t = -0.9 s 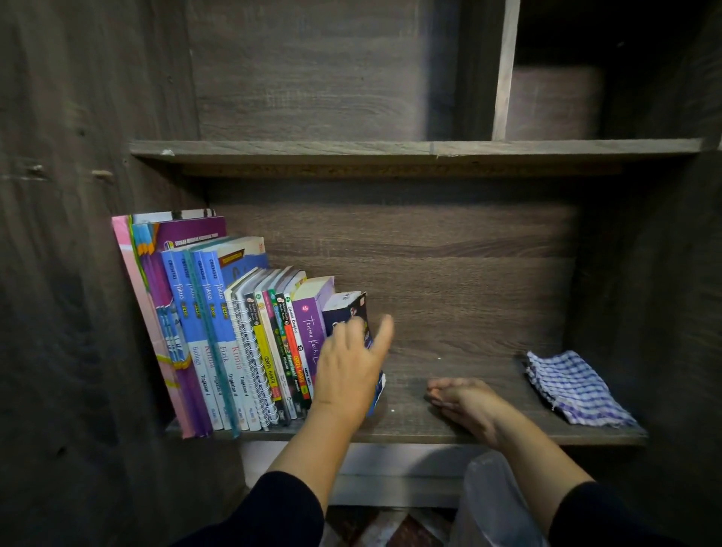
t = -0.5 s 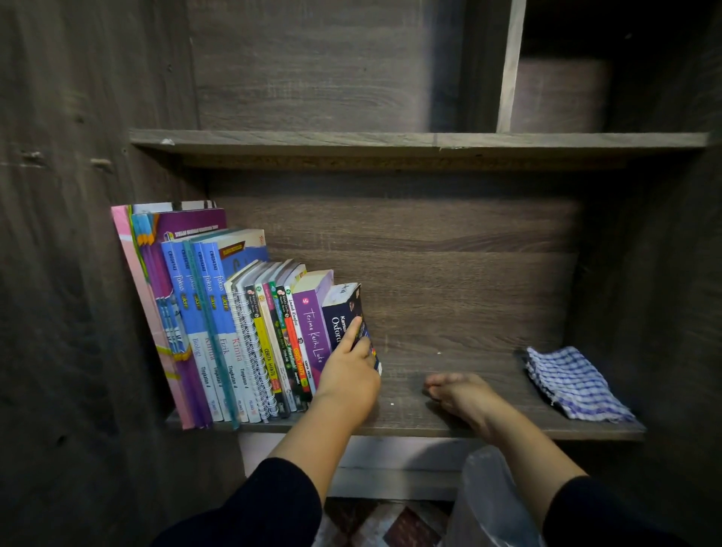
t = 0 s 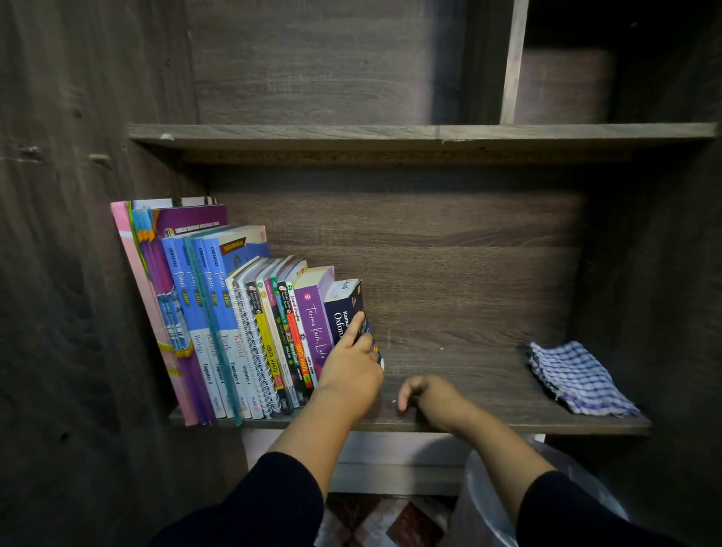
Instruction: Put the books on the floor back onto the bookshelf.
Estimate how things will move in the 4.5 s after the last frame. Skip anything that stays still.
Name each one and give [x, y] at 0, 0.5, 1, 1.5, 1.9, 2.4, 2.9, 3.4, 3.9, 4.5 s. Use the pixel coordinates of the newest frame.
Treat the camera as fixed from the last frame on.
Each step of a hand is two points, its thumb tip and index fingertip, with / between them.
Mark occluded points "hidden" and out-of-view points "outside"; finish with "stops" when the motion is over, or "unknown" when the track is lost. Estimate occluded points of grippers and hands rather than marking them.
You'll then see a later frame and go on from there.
blue and white checkered cloth: [580, 380] [580, 380] [594, 376] [542, 359] [500, 365] [474, 318] [436, 21] [410, 87] [418, 92] [413, 88]
left hand: [365, 379]/[368, 364] [388, 371]/[385, 365] [435, 372]/[437, 368] [502, 410]/[494, 379] [485, 372]/[493, 351] [427, 320]/[396, 288] [378, 81]/[378, 66] [396, 78]/[378, 93] [381, 116]/[381, 107] [378, 140]/[376, 92]
right hand: [427, 408]/[397, 417] [429, 400]/[414, 393] [539, 378]/[545, 359] [535, 358]/[536, 362] [520, 332]/[529, 359] [507, 317]/[501, 313] [488, 69]/[481, 54] [459, 86]/[453, 87] [455, 114]/[438, 104] [468, 125]/[439, 102]

